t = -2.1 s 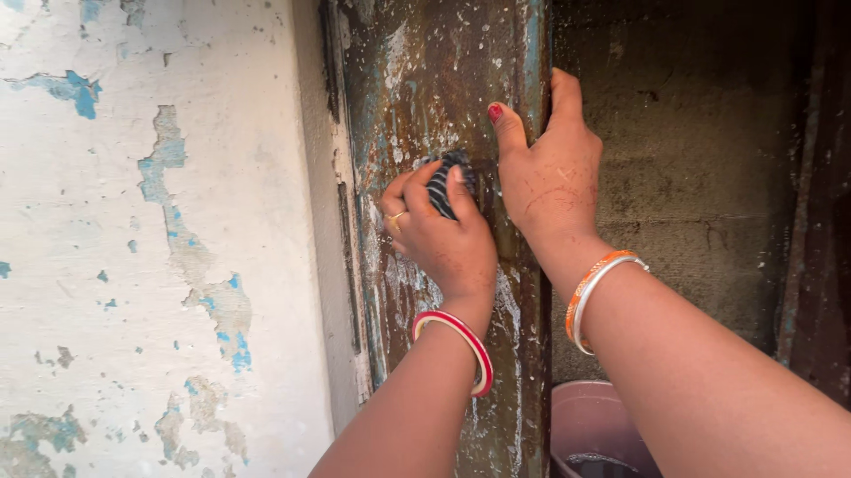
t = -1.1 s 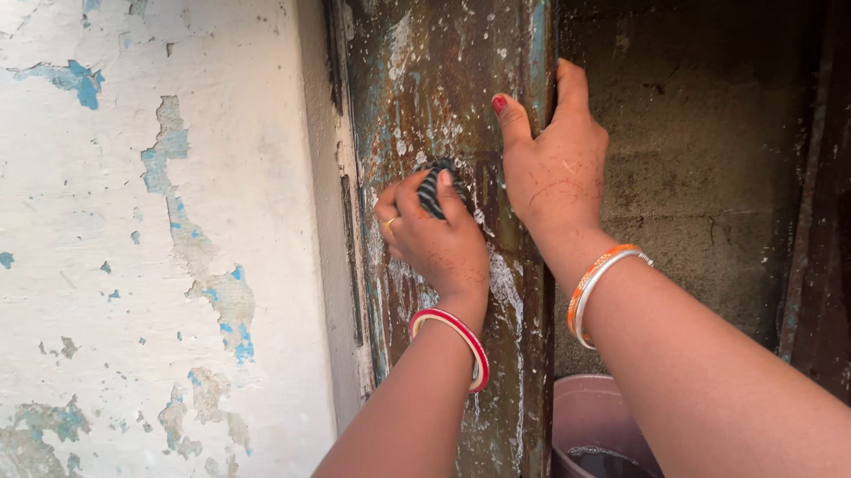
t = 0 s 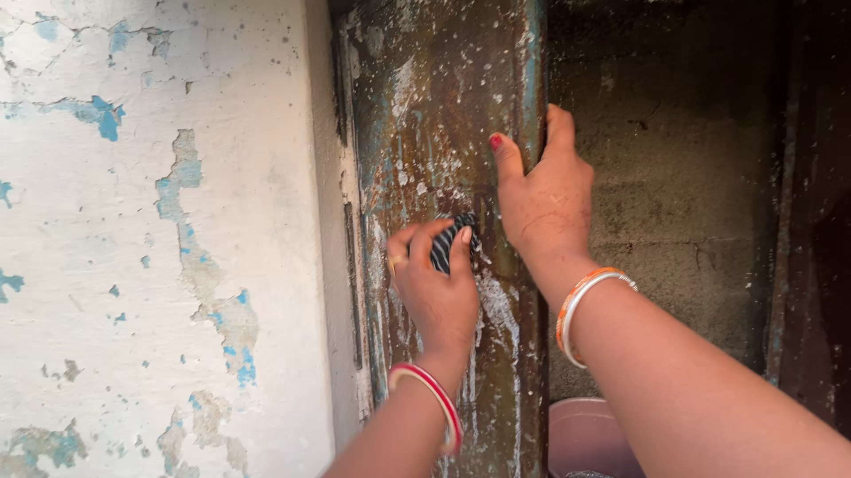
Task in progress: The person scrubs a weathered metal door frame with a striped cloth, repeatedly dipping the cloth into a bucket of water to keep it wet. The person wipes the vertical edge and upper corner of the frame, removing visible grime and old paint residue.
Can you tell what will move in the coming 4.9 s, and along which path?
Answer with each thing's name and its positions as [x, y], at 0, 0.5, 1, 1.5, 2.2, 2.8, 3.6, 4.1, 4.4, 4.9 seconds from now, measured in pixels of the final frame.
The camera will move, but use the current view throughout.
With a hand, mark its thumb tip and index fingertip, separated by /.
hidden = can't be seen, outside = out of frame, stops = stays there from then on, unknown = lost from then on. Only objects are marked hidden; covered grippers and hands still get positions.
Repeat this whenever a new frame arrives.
dark striped cloth: [451, 244] [446, 259] [459, 297] [469, 333] [459, 312] [469, 318] [473, 319] [480, 336] [467, 281] [467, 302]
left hand: [469, 234]/[452, 230] [466, 254]/[453, 251] [480, 286]/[466, 280] [487, 323]/[472, 316] [481, 299]/[472, 292] [497, 309]/[491, 308] [503, 318]/[503, 316] [510, 336]/[505, 330] [502, 276]/[496, 269] [495, 301]/[491, 296]
right hand: [499, 142]/[539, 114] [499, 140]/[544, 111] [510, 163]/[557, 116] [516, 201]/[549, 153] [519, 209]/[552, 151] [523, 206]/[557, 146] [535, 202]/[557, 148] [548, 208]/[554, 158] [544, 206]/[551, 151] [551, 215]/[553, 156]

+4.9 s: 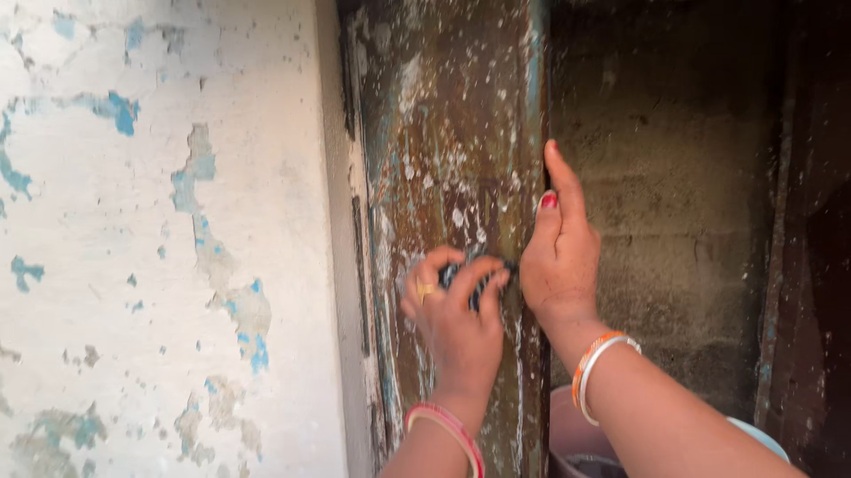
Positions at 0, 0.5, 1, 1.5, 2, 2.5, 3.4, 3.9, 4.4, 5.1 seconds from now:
dark striped cloth: [473, 281] [480, 304] [469, 302] [473, 318] [475, 314] [483, 337] [472, 320] [468, 313] [464, 262] [491, 314]
left hand: [500, 281]/[496, 276] [505, 307]/[503, 304] [494, 294]/[489, 289] [505, 320]/[502, 316] [504, 323]/[507, 319] [508, 340]/[506, 333] [498, 312]/[491, 308] [489, 303]/[484, 301] [487, 252]/[479, 248] [510, 309]/[506, 304]

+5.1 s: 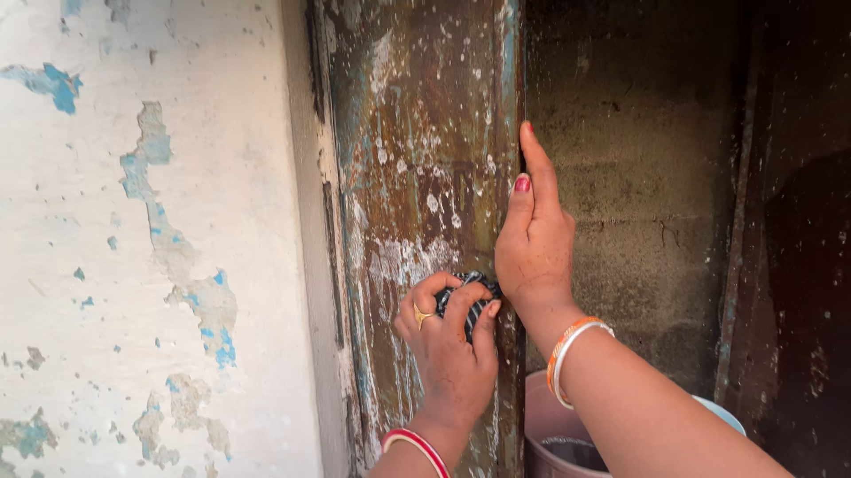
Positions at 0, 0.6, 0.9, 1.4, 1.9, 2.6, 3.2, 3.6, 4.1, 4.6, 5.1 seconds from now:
dark striped cloth: [467, 304] [467, 266] [464, 170] [452, 179] [454, 236] [447, 239] [397, 128] [392, 143] [404, 181] [408, 170] [406, 179]
left hand: [486, 298]/[482, 294] [484, 257]/[481, 252] [477, 158]/[465, 153] [469, 174]/[457, 163] [475, 243]/[466, 229] [470, 246]/[459, 232] [410, 135]/[404, 118] [408, 149]/[398, 130] [411, 194]/[414, 179] [413, 185]/[418, 174] [416, 195]/[416, 185]
right hand: [523, 180]/[531, 128] [524, 179]/[531, 128] [525, 181]/[533, 124] [523, 180]/[530, 127] [520, 176]/[527, 128] [511, 179]/[519, 128] [488, 54]/[517, 34] [475, 60]/[504, 40] [476, 53]/[507, 32] [474, 53]/[505, 32] [469, 55]/[498, 33]

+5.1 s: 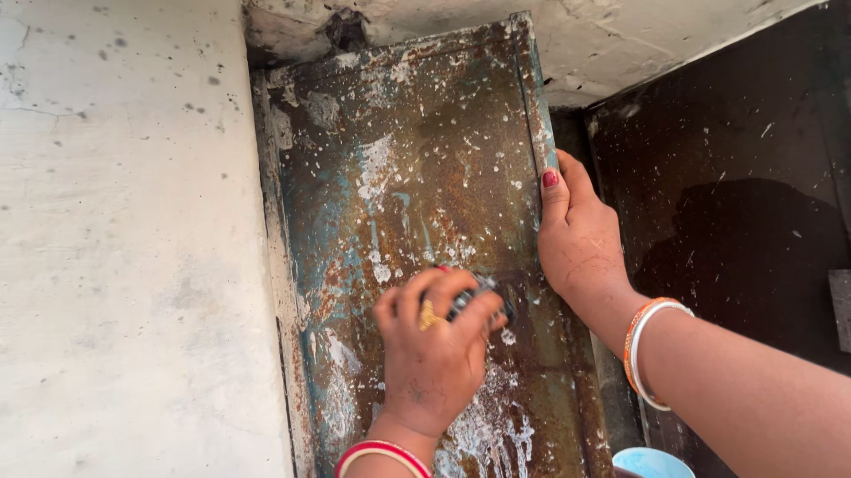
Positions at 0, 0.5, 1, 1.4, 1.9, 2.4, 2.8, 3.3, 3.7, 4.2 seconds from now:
dark striped cloth: [473, 301] [469, 300] [467, 336] [428, 269] [474, 250] [474, 300] [474, 265] [453, 265] [442, 275] [440, 309]
left hand: [493, 319]/[496, 307] [489, 316]/[489, 301] [491, 359]/[482, 351] [441, 247]/[436, 258] [420, 233]/[417, 219] [428, 303]/[395, 249] [419, 317]/[386, 261] [396, 323]/[345, 280] stops
right hand: [551, 170]/[550, 152] [554, 169]/[552, 151] [553, 176]/[549, 158] [506, 214]/[520, 166] [474, 286]/[469, 214] [476, 323]/[461, 286] [457, 337]/[454, 280] [447, 321]/[443, 249] [437, 319]/[419, 259] [434, 337]/[414, 297]

